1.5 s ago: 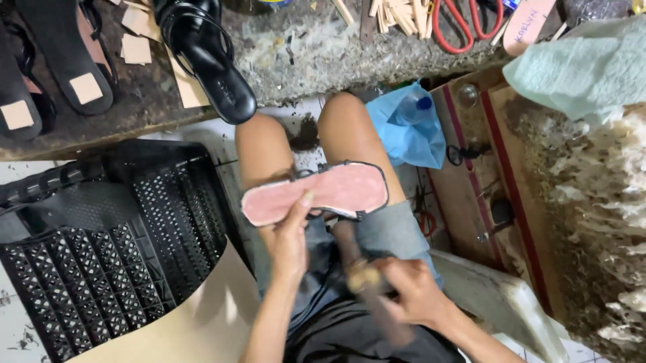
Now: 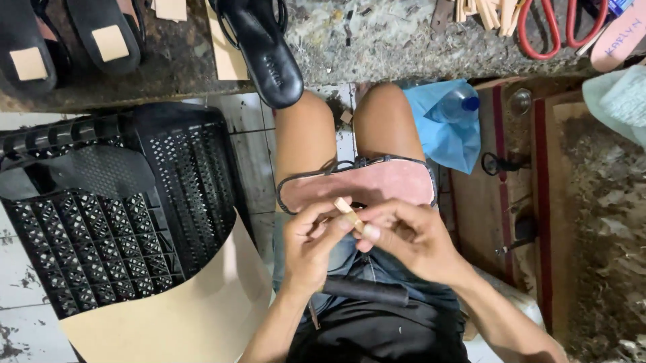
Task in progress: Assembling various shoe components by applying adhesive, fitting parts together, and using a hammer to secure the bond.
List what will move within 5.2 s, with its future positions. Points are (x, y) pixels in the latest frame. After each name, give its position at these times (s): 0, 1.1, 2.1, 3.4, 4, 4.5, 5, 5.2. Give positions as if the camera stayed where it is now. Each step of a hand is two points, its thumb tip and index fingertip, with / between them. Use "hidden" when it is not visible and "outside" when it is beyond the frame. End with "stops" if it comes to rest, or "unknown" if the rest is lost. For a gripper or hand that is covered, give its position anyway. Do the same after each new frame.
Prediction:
black strappy sandal with pink underside: (356, 186) (356, 186) (344, 192) (356, 188) (354, 185) (353, 190) (371, 249) (378, 270)
short beige strip: (350, 213) (349, 206) (323, 189) (329, 189) (329, 185) (334, 190) (362, 253) (376, 277)
short beige strip: (355, 220) (309, 226) (321, 217) (334, 210) (334, 201) (342, 209) (362, 281) (376, 310)
left hand: (355, 219)/(351, 201) (305, 230)/(310, 223) (313, 219)/(316, 216) (296, 215)/(298, 200) (325, 203)/(305, 192) (327, 210)/(283, 178) (336, 276)/(298, 227) (354, 304)/(312, 246)
right hand: (363, 235)/(355, 219) (361, 215)/(366, 208) (338, 193)/(333, 189) (351, 207)/(357, 201) (342, 192)/(356, 172) (348, 202)/(345, 162) (395, 283)/(398, 238) (395, 319)/(395, 291)

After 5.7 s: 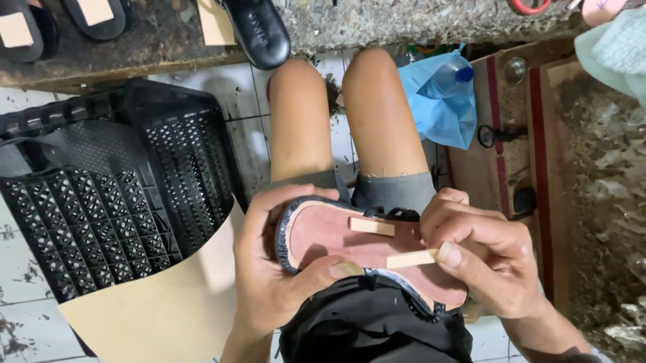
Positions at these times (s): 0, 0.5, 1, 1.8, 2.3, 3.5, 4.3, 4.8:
black strappy sandal with pink underside: (371, 250) (374, 245) (382, 251) (379, 268) (375, 186) (361, 141) stops
short beige strip: (371, 227) (377, 229) (387, 238) (389, 251) (440, 107) hidden hidden hidden
short beige strip: (412, 259) (410, 291) (451, 235) (414, 221) (465, 87) hidden hidden hidden
bunch of long beige strips: hidden hidden hidden hidden hidden outside (397, 156) (397, 196)
left hand: (347, 261)/(308, 191) (349, 257)/(309, 199) (354, 264)/(320, 216) (356, 279)/(326, 232) (333, 188)/(305, 159) (316, 146)/(287, 122) (377, 146)/(394, 130) (362, 196)/(373, 190)
right hand: (441, 250)/(434, 262) (440, 292)/(436, 282) (450, 261)/(455, 255) (414, 255)/(415, 242) (451, 116)/(449, 123) outside (412, 176)/(403, 164) (431, 187)/(431, 170)

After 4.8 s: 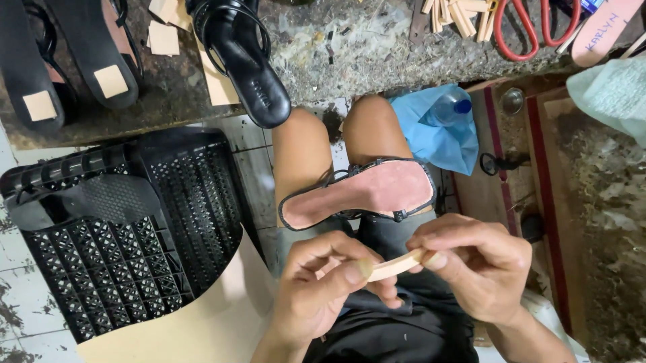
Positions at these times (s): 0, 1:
left hand: (359, 268)/(371, 260) (353, 264)/(361, 271)
right hand: (426, 256)/(425, 239) (420, 254)/(403, 261)

